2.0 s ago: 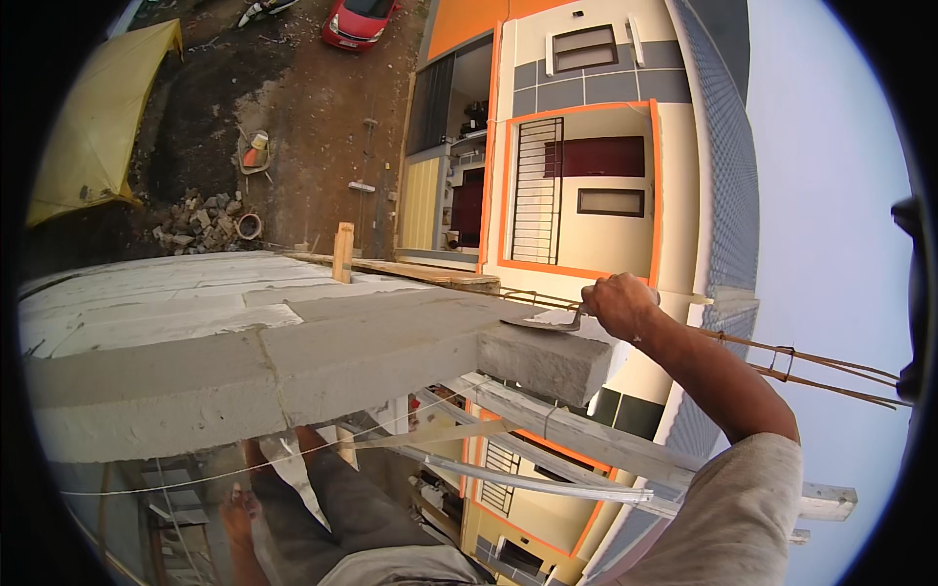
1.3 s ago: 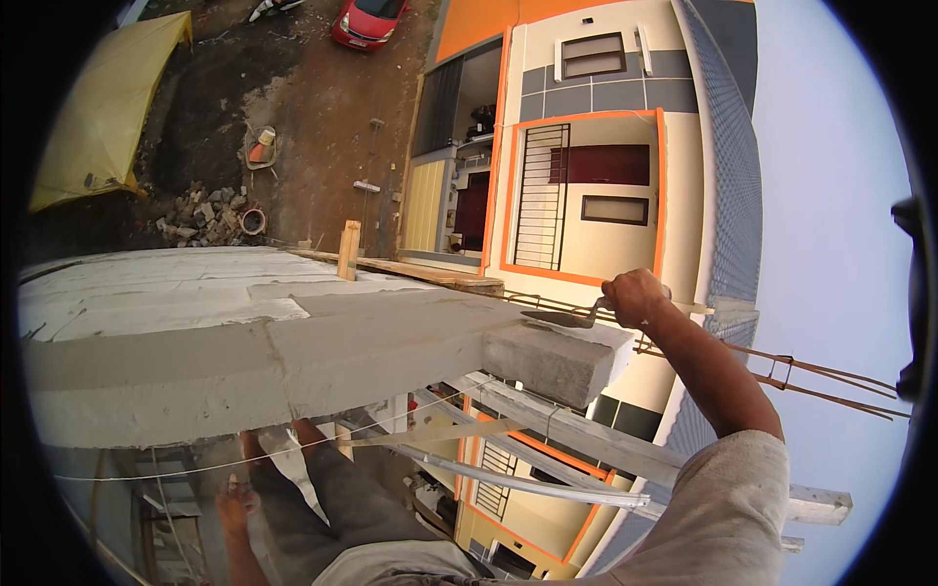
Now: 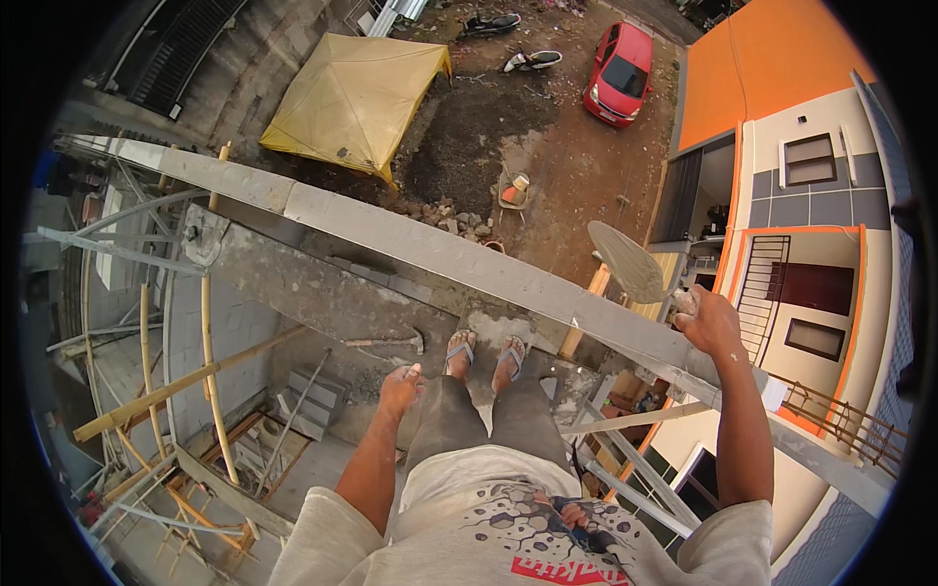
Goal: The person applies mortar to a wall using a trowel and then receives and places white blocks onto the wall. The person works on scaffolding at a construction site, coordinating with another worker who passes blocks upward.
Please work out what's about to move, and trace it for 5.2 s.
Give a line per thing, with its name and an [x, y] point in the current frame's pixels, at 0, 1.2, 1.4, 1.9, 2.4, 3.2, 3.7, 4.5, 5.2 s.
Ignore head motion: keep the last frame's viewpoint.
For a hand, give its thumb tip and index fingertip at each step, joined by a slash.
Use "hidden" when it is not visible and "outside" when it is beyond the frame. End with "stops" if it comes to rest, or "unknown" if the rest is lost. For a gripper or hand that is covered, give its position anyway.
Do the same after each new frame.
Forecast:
steel mason's trowel: [632, 267] [490, 209] [441, 191] [389, 201] [360, 200] [368, 192] [335, 191] [426, 191] [509, 408]
left hand: [417, 366]/[419, 373] [300, 369]/[301, 375] [275, 353]/[278, 361] [273, 362]/[277, 372] [277, 360]/[281, 369] [281, 330]/[286, 341] [284, 326]/[290, 338] [289, 271]/[294, 280] [300, 228]/[294, 184]
right hand: [684, 320]/[693, 304] [544, 228]/[559, 216] [493, 202]/[505, 188] [428, 200]/[438, 196] [400, 200]/[405, 190] [407, 192]/[415, 184] [376, 192]/[384, 180] [411, 263]/[434, 265] [445, 429]/[449, 430]

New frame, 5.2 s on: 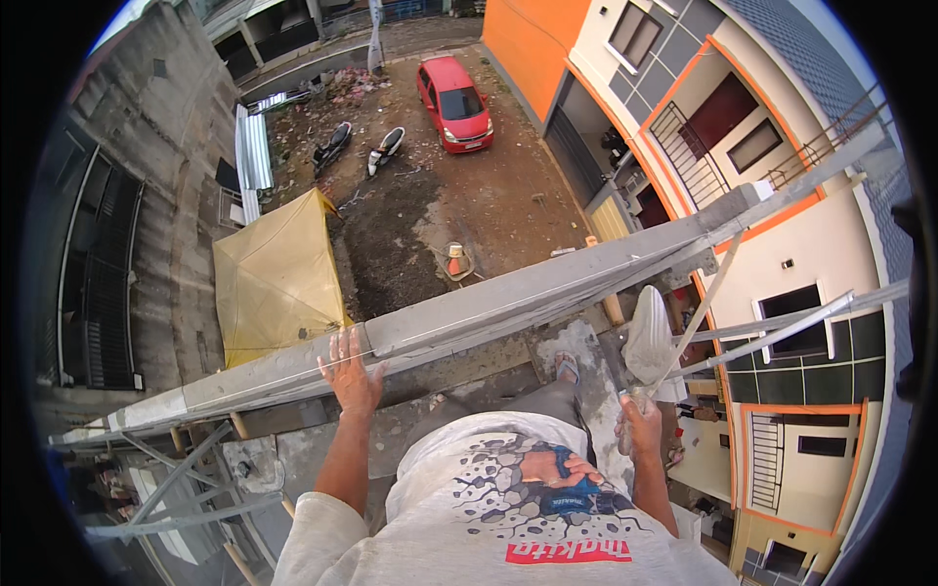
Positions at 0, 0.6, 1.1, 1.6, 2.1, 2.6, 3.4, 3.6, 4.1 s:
steel mason's trowel: [648, 343] [700, 333] [774, 272] [757, 239] [758, 256] [757, 245] [755, 230] [744, 247] [747, 242]
left hand: [382, 366]/[354, 332] [376, 359]/[352, 319] [430, 348]/[403, 337] [545, 350]/[522, 340] [527, 325]/[513, 329] [556, 399]/[542, 400] [582, 388]/[563, 388] [587, 379]/[571, 382] [588, 384]/[571, 383]
right hand: [625, 398]/[625, 401] [662, 366]/[657, 367] [766, 298]/[761, 306] [756, 266]/[755, 272] [769, 292]/[765, 292] [761, 245]/[759, 239] [771, 239]/[768, 236] [756, 250]/[753, 245] [762, 236]/[757, 235]

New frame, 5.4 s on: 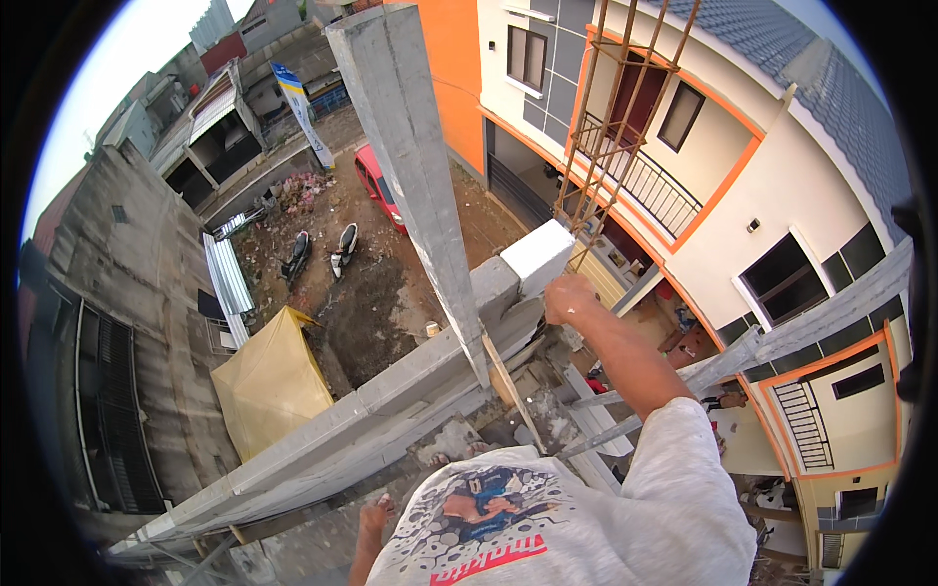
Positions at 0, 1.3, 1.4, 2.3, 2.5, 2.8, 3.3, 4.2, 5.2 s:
steel mason's trowel: hidden [574, 283] [578, 289] [464, 421] [426, 400] [401, 376] [456, 447] [422, 490] [405, 496]
left hand: [390, 499]/[388, 500] [383, 519]/[383, 525] [382, 520]/[382, 525] [397, 552]/[400, 552] [389, 575]/[391, 574] outside [414, 583]/[419, 582] [502, 581]/[509, 582] [459, 558]/[452, 558]
right hand: [564, 312]/[563, 305] [605, 302]/[610, 298] [604, 314]/[613, 313] [497, 449]/[512, 437] [450, 433]/[462, 428] [420, 418]/[429, 420] [485, 473]/[501, 462] [444, 491]/[449, 473] [441, 465]/[452, 460]

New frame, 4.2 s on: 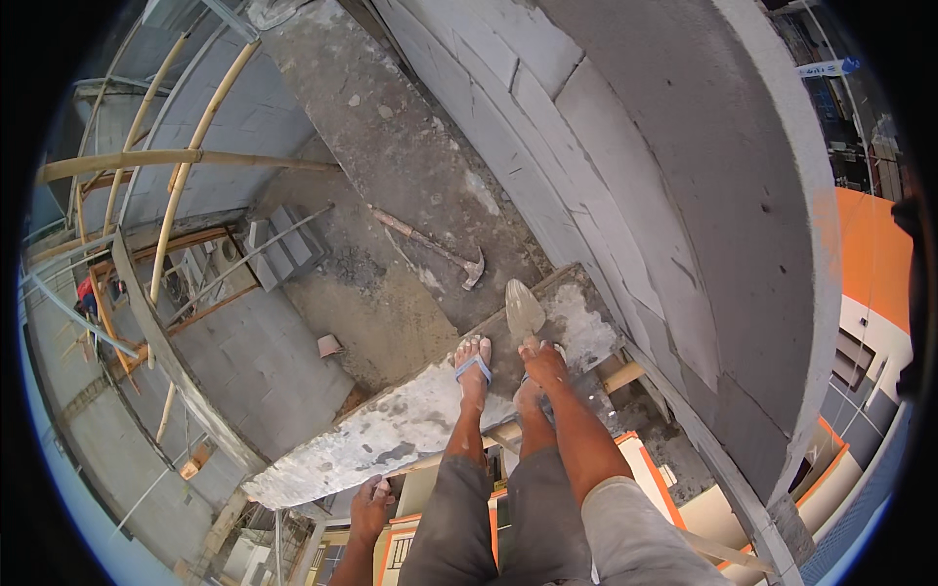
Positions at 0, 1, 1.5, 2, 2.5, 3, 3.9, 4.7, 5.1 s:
steel mason's trowel: [523, 315] [492, 254] stops
left hand: [385, 484]/[380, 476] [418, 431]/[408, 403] [621, 390]/[599, 352] [709, 531]/[701, 491] [798, 512]/[794, 487] [774, 466]/[775, 455] [759, 452]/[769, 438] [736, 501]/[744, 483] [762, 477]/[771, 461]
right hand: [521, 348]/[544, 344] [618, 433]/[616, 435] [694, 548]/[688, 540] [745, 517]/[743, 499] [735, 539]/[729, 531] [739, 513]/[737, 503] [708, 534]/[694, 526] [737, 498]/[735, 488] [756, 512]/[756, 507]

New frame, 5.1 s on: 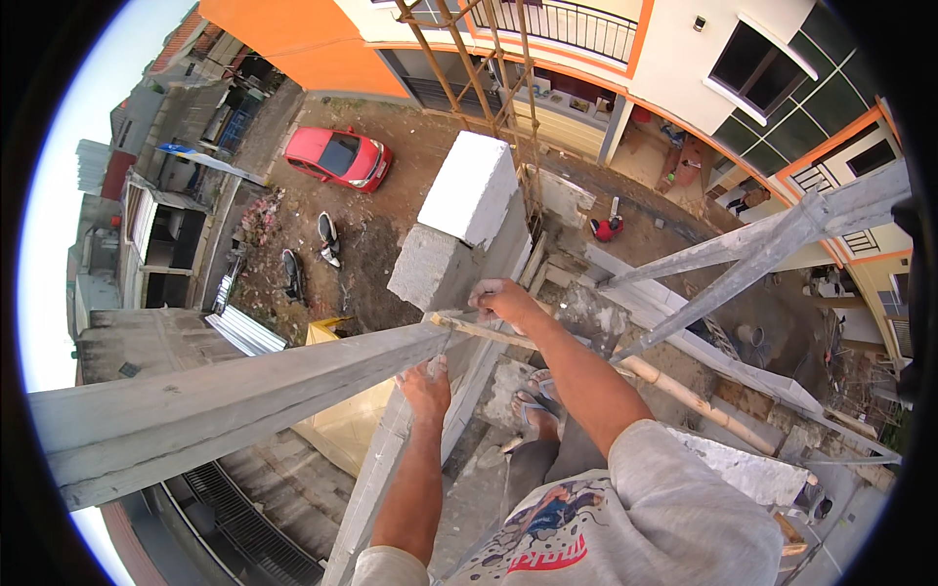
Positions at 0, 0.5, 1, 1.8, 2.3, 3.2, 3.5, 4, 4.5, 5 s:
thin white guide string: [396, 437] [441, 347] [447, 347] [451, 366] [443, 339] [438, 343] [422, 352] [434, 341] [462, 303] [463, 299]
left hand: [442, 361]/[431, 356] [436, 360]/[428, 357] [456, 349]/[459, 348] [469, 382]/[473, 383] [423, 377]/[420, 363] [406, 350]/[410, 337] [399, 352]/[396, 336] [401, 346]/[398, 334] [408, 347]/[406, 335] [422, 356]/[423, 344]
right hand: [472, 302]/[471, 302] [470, 305]/[471, 307] [478, 312]/[479, 314] [467, 317]/[466, 316] [457, 297]/[458, 294] [441, 294]/[445, 289] [453, 298]/[456, 295] [493, 281]/[494, 274] [505, 267]/[508, 278] [500, 246]/[506, 246]

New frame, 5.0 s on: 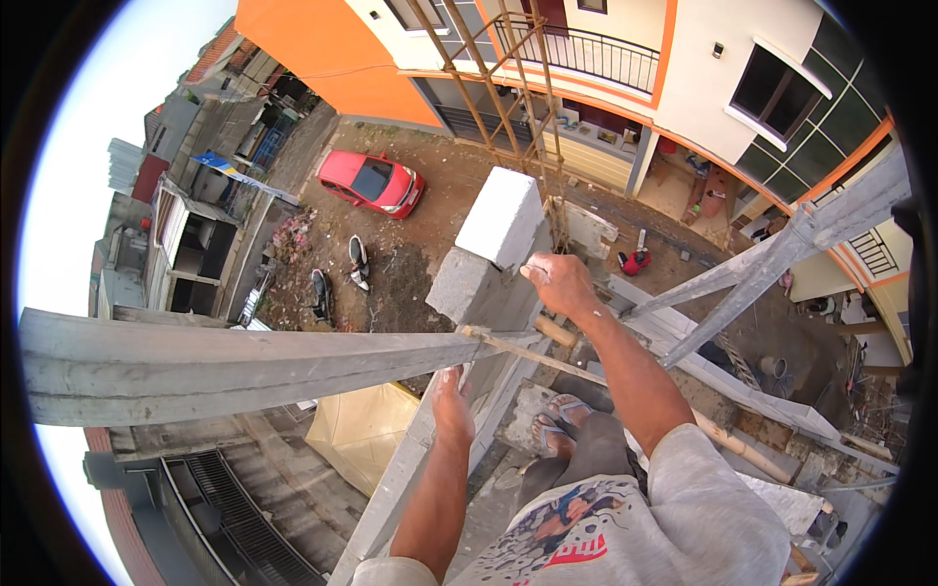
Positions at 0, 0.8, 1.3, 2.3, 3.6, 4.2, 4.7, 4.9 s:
thin white guide string: [491, 322] [496, 314] [502, 320] [511, 332] [512, 367] [512, 369] stops
left hand: [452, 366]/[453, 357] [470, 354]/[456, 351] stops
right hand: [527, 270]/[532, 270] [531, 271]/[538, 272] [542, 280]/[549, 280] [559, 303]/[564, 304] [554, 380]/[565, 386] [559, 380]/[563, 385] [556, 389]/[565, 394] [552, 396]/[558, 400]

